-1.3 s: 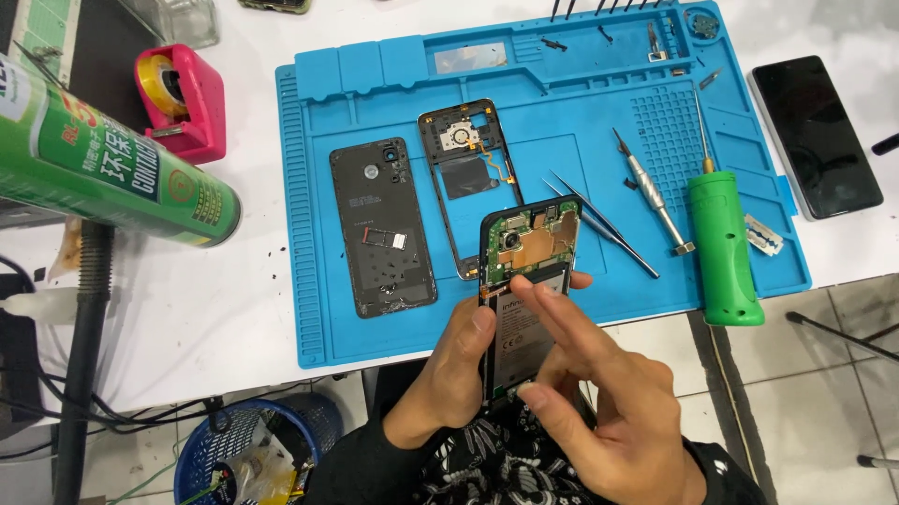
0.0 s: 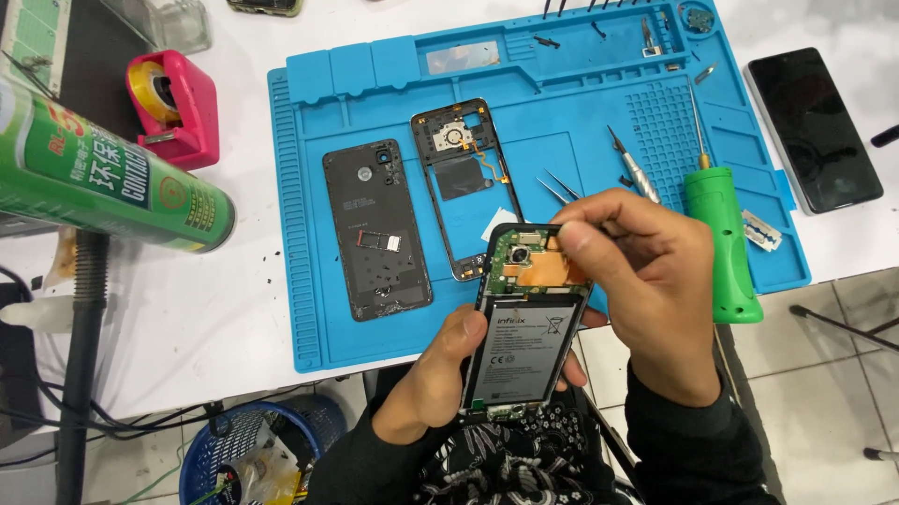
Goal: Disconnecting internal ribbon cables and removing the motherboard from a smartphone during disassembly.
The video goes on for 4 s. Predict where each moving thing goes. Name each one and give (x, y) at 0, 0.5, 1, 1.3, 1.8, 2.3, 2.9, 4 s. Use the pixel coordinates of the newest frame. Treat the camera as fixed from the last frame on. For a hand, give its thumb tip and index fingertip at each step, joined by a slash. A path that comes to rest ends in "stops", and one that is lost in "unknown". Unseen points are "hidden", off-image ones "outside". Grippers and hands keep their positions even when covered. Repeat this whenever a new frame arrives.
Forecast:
opened smartphone with exposed motherboard and battery: (530, 320) (511, 305) (534, 312) (533, 315) (529, 310) (532, 311) (489, 287) (553, 324)
left hand: (482, 307)/(580, 300) (459, 288)/(567, 276) (493, 308)/(572, 342) (501, 310)/(572, 354) (499, 307)/(566, 353) (491, 303)/(581, 304) (426, 267)/(530, 236) (499, 326)/(458, 253)
right hand: (583, 223)/(559, 227) (591, 261)/(598, 249) (570, 284)/(607, 280) (559, 282)/(632, 305) (553, 287)/(593, 306) (603, 296)/(632, 299) (681, 297)/(676, 292) (571, 349)/(568, 308)

